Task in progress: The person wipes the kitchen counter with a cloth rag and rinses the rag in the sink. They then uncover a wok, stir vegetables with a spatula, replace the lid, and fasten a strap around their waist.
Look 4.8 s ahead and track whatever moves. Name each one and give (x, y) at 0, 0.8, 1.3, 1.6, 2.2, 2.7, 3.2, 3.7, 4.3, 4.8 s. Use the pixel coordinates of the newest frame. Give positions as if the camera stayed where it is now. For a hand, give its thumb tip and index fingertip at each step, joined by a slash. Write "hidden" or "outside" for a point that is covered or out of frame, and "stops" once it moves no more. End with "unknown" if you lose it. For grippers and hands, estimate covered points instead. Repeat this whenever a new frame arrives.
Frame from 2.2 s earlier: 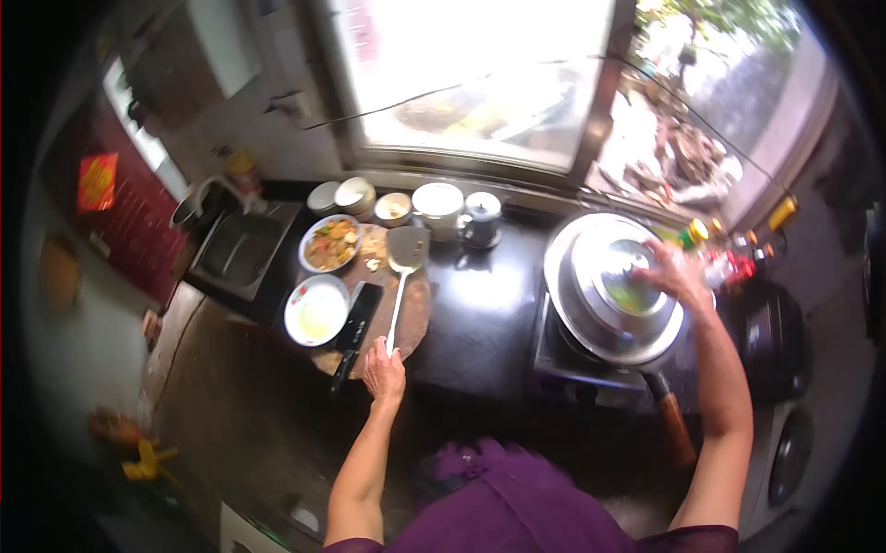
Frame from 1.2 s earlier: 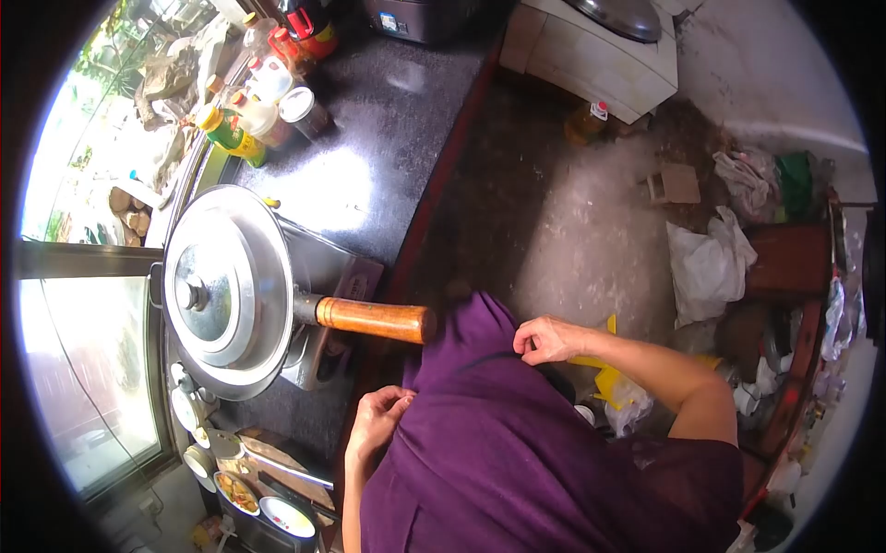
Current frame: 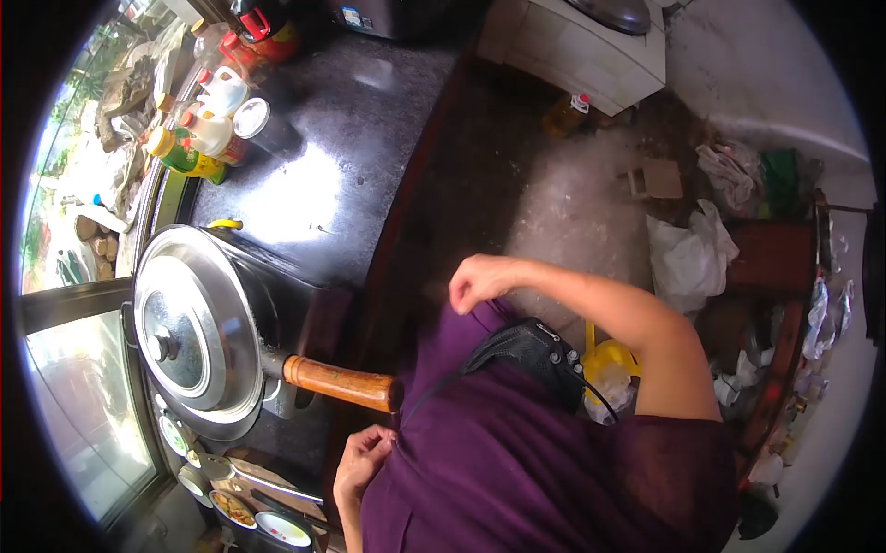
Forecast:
black waist bag with strap: (529, 359) (526, 352) (503, 354) (520, 354) (529, 424) (530, 455) (538, 487) (539, 466) (531, 529) (510, 522)
left hand: (393, 438)/(396, 442) (474, 371)/(467, 360) (445, 388)/(435, 382) (469, 383)/(458, 380) (502, 512)/(502, 511) (537, 516)/(538, 513) (584, 504)/(583, 498) (562, 522)/(554, 523) (499, 538)/(509, 527) (528, 517)/(522, 515)
right hand: (466, 313)/(461, 308) (527, 306)/(528, 312) (499, 310)/(498, 312) (517, 310)/(512, 315) (511, 413)/(503, 405) (545, 433)/(544, 431) (515, 440)/(515, 436) (530, 444)/(530, 441) (530, 533)/(517, 523) (498, 531)/(495, 526)

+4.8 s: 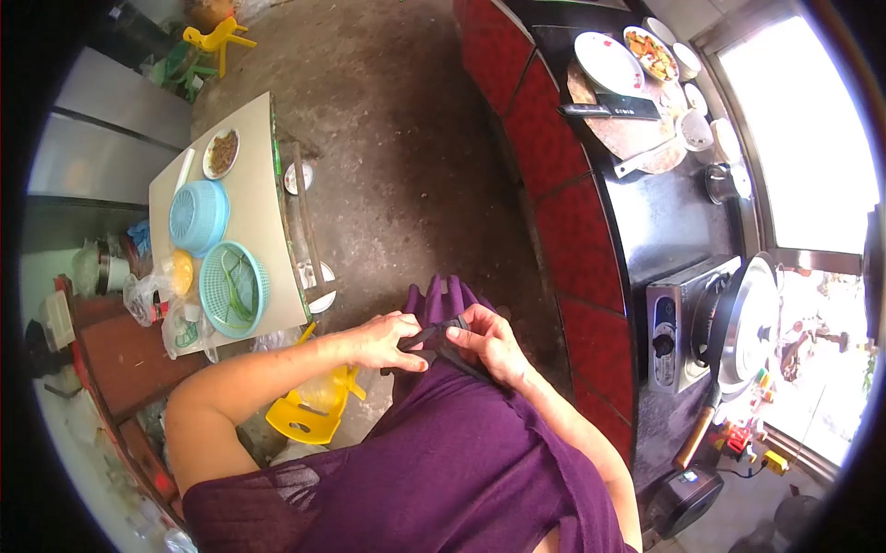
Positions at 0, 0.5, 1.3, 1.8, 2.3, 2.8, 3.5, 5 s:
black waist bag with strap: (436, 343) (459, 356) (445, 376) (416, 361) (420, 360) (477, 343) (509, 337) (505, 326)
left hand: (423, 369)/(412, 346) (452, 359)/(446, 347) (441, 373)/(446, 379) (417, 376)/(400, 334) (428, 375)/(411, 336) (453, 315)/(472, 314) (513, 349)/(518, 352) (508, 337)/(504, 322)
right hand: (451, 331)/(458, 330) (457, 327)/(462, 326) (485, 315)/(487, 333) (462, 333)/(466, 344) (544, 269)/(528, 266) (492, 342)/(483, 335) (597, 301)/(598, 281) (545, 336)/(536, 321)

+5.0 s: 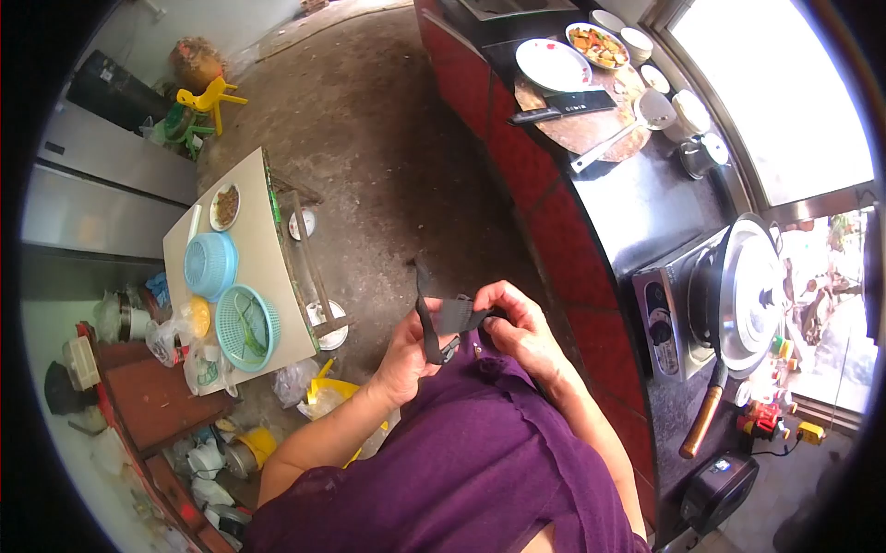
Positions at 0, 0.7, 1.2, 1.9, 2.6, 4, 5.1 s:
left hand: (453, 329)/(451, 317) (471, 330)/(465, 308) (452, 312)/(474, 316) (463, 308)/(467, 329) (491, 328)/(482, 311) (466, 326)/(450, 309) (467, 329)/(461, 321)
right hand: (492, 327)/(479, 312) (493, 299)/(485, 287) (471, 287)/(465, 285) (518, 340)/(509, 339) (492, 302)/(496, 301) (481, 309)/(482, 311) (485, 315)/(487, 323)

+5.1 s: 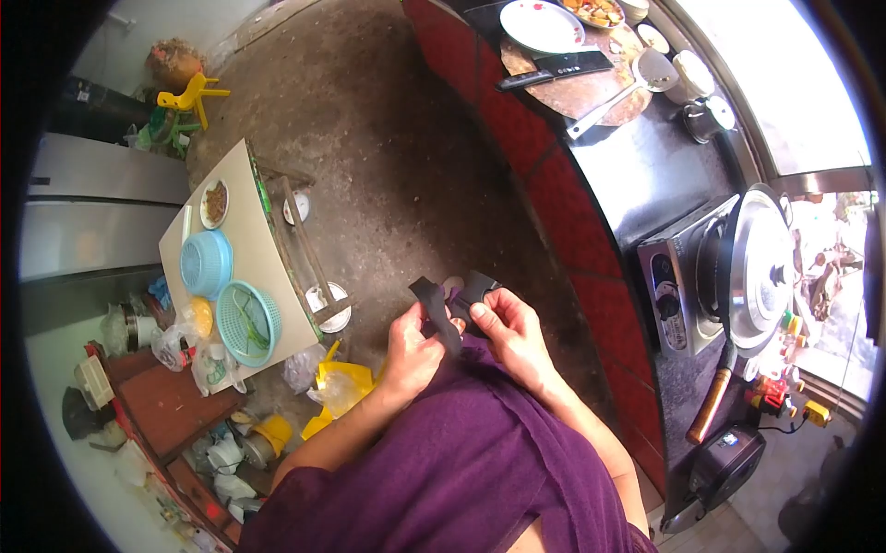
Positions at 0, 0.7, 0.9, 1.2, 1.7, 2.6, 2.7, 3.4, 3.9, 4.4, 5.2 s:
black waist bag with strap: (451, 311) (440, 314) (434, 317) (432, 311) (430, 326) (441, 343) (442, 344) (464, 346) (467, 345) (454, 321) (454, 329)
left hand: (459, 322)/(453, 313) (441, 326)/(444, 321) (428, 334)/(433, 332) (436, 329)/(436, 330) (422, 312)/(423, 330) (435, 332)/(434, 336) (437, 333)/(435, 339) (460, 354)/(458, 341) (471, 368)/(462, 341) (462, 331)/(459, 302) (460, 328)/(456, 325)
right hand: (477, 307)/(480, 314) (457, 311)/(464, 317) (457, 311)/(461, 321) (454, 309)/(460, 319) (440, 344)/(457, 316) (467, 366)/(471, 330) (477, 364)/(477, 324) (497, 323)/(494, 311) (495, 319)/(493, 309) (477, 281)/(473, 270) (508, 328)/(509, 326)

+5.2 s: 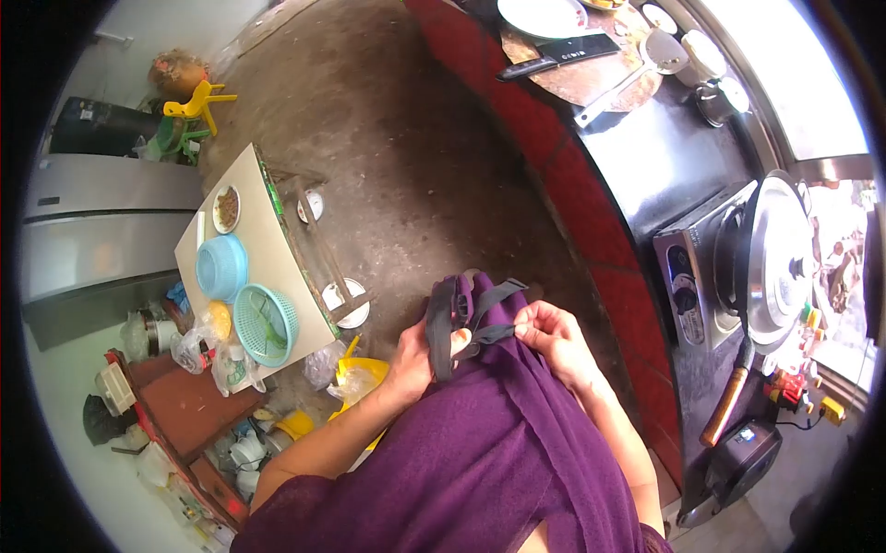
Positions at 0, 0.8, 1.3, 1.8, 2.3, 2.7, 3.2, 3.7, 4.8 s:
black waist bag with strap: (460, 332) (429, 322) (424, 321) (420, 324) (411, 324) (418, 326) stops
left hand: (465, 331)/(462, 328) (417, 318)/(426, 345) (410, 318)/(426, 308) (400, 316)/(421, 315) (390, 312)/(424, 312) (417, 337)/(414, 336) (421, 346)/(420, 351) (430, 336)/(426, 314) (434, 332)/(435, 336)
right hand: (515, 329)/(517, 327) (458, 315)/(453, 320) (449, 329)/(446, 328) (447, 328)/(444, 322) (426, 321)/(432, 321) (434, 325)/(435, 329) (441, 335)/(451, 344) (446, 319)/(455, 350) (451, 299)/(458, 323)

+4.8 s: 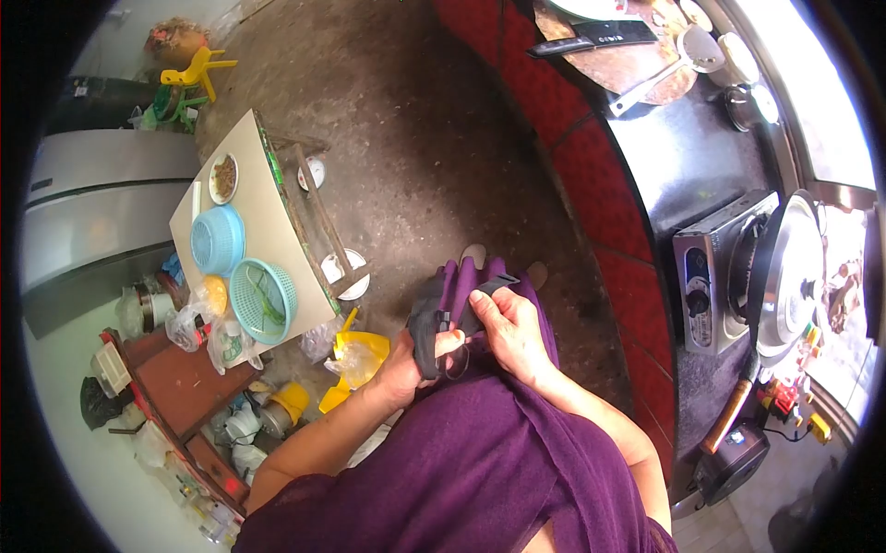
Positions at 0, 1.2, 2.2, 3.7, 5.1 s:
black waist bag with strap: (443, 326) (417, 346) (405, 324) (385, 333) (397, 323)
left hand: (456, 332)/(455, 334) (416, 335)/(428, 344) (392, 310)/(432, 330) (404, 327)/(403, 324) (414, 266)/(418, 294)
right hand: (474, 295)/(479, 320) (464, 355)/(467, 345) (444, 297)/(437, 305) (418, 353)/(415, 343) (379, 351)/(382, 357)

